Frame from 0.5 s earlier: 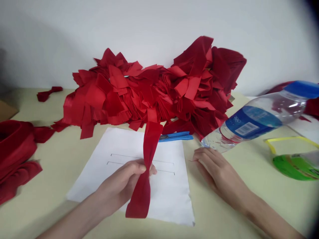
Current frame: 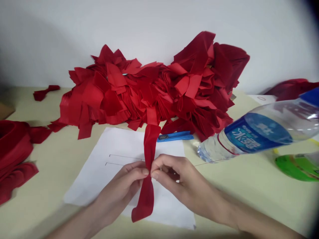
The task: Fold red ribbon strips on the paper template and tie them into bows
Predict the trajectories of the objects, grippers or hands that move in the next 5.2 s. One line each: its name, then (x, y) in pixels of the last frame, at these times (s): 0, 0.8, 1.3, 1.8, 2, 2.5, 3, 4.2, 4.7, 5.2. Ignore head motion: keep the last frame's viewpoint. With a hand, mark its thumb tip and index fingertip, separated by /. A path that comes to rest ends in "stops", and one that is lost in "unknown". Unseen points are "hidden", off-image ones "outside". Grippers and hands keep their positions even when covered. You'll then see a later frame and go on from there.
red ribbon strip: (149, 173) (146, 170) (148, 171) (150, 173) (151, 173) (149, 174) (145, 173) (186, 232) (155, 202) (155, 217)
plastic water bottle with blue label: (259, 132) (249, 134) (249, 134) (249, 134) (249, 134) (249, 134) (249, 134) (253, 136) (251, 135) (251, 140)
thin red thread: (200, 164) (154, 168) (196, 164) (198, 163) (199, 163) (199, 163) hidden (202, 170) (208, 172) (214, 173)
left hand: (150, 171)/(153, 173) (149, 166)/(153, 163) (151, 168)/(156, 162) (151, 171)/(155, 172) (152, 173)/(155, 170) (151, 171)/(156, 165) (148, 168)/(152, 171) (162, 218)/(158, 223) (160, 202)/(159, 205) (160, 205)/(154, 208)
right hand: (155, 170)/(154, 179) (154, 163)/(154, 166) (150, 167)/(158, 166) (151, 168)/(156, 167) (153, 170)/(157, 169) (150, 169)/(154, 169) (154, 167)/(153, 175) (159, 215)/(161, 217) (168, 183)/(169, 192) (170, 205)/(165, 206)

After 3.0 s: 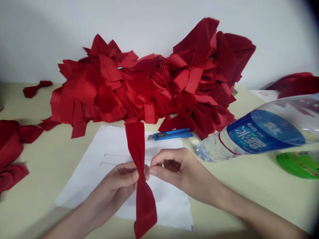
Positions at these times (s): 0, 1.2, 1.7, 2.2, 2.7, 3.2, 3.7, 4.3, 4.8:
red ribbon strip: (141, 175) (184, 238) (151, 208) (152, 222) outside (198, 221) (159, 208) (159, 210) (146, 186)
plastic water bottle with blue label: (258, 133) (261, 135) (258, 134) (257, 139) (257, 145) (256, 145) (253, 147) (248, 149) (252, 156)
thin red thread: hidden (202, 171) (209, 173) (216, 175) hidden hidden hidden hidden hidden
left hand: (144, 170)/(149, 173) (159, 222)/(155, 229) (156, 208)/(155, 210) (157, 208)/(151, 211) outside outside (151, 229)/(153, 224) (154, 221)/(153, 219) (150, 188)/(150, 190)
right hand: (151, 169)/(149, 177) (156, 220)/(158, 221) (166, 186)/(167, 195) (167, 209)/(163, 210) (168, 225)/(170, 231) (173, 210)/(173, 219) (168, 194)/(168, 205) (168, 189)/(168, 203) (165, 183)/(159, 195)

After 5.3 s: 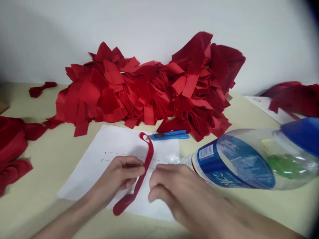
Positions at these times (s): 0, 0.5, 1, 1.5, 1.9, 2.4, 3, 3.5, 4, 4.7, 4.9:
red ribbon strip: (144, 173) (139, 176) (145, 182) (145, 176) (139, 171) (134, 167) (129, 162) (126, 159) (126, 161) (129, 164) (129, 164)
blue utility knife: (168, 135) (168, 135) (168, 135) (168, 135) (168, 135) (168, 135) (165, 140) (160, 146) (154, 144) (157, 143) (158, 142)
plastic water bottle with blue label: (238, 153) (240, 152) (234, 153) (233, 152) (237, 143) (269, 135) (261, 132) (254, 132) stops
white paper template: (130, 171) (130, 171) (130, 171) (130, 171) (130, 171) (130, 171) (127, 172) (125, 167) stops
thin red thread: hidden hidden hidden hidden (147, 164) (166, 159) (193, 152) (188, 149) stops
left hand: (146, 172)/(144, 178) (142, 170)/(141, 179) (147, 178)/(147, 183) (147, 175)/(145, 175) (143, 164)/(143, 168) (138, 158)/(138, 163) (133, 152)/(133, 158) (130, 150)/(130, 156) (131, 152)/(132, 159) (133, 155)/(132, 162) (133, 156)/(131, 162)

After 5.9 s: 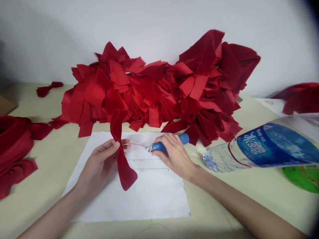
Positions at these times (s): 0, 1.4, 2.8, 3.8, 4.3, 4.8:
red ribbon strip: (120, 147) (125, 154) (137, 164) (138, 168) (138, 165) (137, 168)
blue utility knife: (168, 143) (162, 155) (174, 141) stops
white paper template: (130, 173) (139, 174) (146, 175) stops
thin red thread: (137, 145) (196, 165) (191, 153) stops
left hand: (121, 141)/(126, 142) (130, 149)/(130, 150) (137, 160)/(141, 162) (140, 162)/(141, 166) (139, 161)/(138, 162) (144, 175)/(138, 164)
right hand: (152, 151)/(155, 145) (143, 161)/(147, 156) (142, 160)/(141, 166) (143, 160)/(145, 168) (142, 160)/(144, 167) (141, 165)/(141, 170)

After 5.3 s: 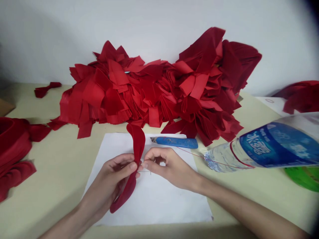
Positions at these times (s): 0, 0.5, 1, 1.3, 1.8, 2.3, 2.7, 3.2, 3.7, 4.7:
red ribbon strip: (136, 167) (137, 168) (140, 165) (140, 164) (139, 166) (140, 168) (137, 173) (154, 160) (152, 165) (153, 159)
left hand: (140, 161)/(137, 159) (140, 162)/(138, 159) (141, 167)/(138, 159) (141, 164)/(141, 158) (140, 162)/(144, 157) (144, 165)/(147, 176) (140, 178)/(138, 179) (139, 167)/(141, 169) (131, 158)/(131, 153) (125, 149)/(128, 153)
right hand: (143, 162)/(143, 170) (142, 165)/(144, 170) (142, 163)/(144, 166) (144, 160)/(144, 168) (142, 161)/(146, 168) (142, 164)/(145, 174) (146, 157)/(146, 149) (177, 153)/(172, 142) (174, 165)/(171, 158) (181, 147)/(175, 146)

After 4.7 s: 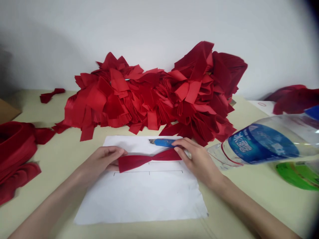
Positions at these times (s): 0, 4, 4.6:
red ribbon strip: hidden (171, 184) (162, 193)
left hand: (126, 149)/(128, 154) (152, 179)/(155, 185) (140, 184)/(151, 180)
right hand: (177, 148)/(171, 147) (194, 202)/(189, 186) (176, 200)/(172, 191)

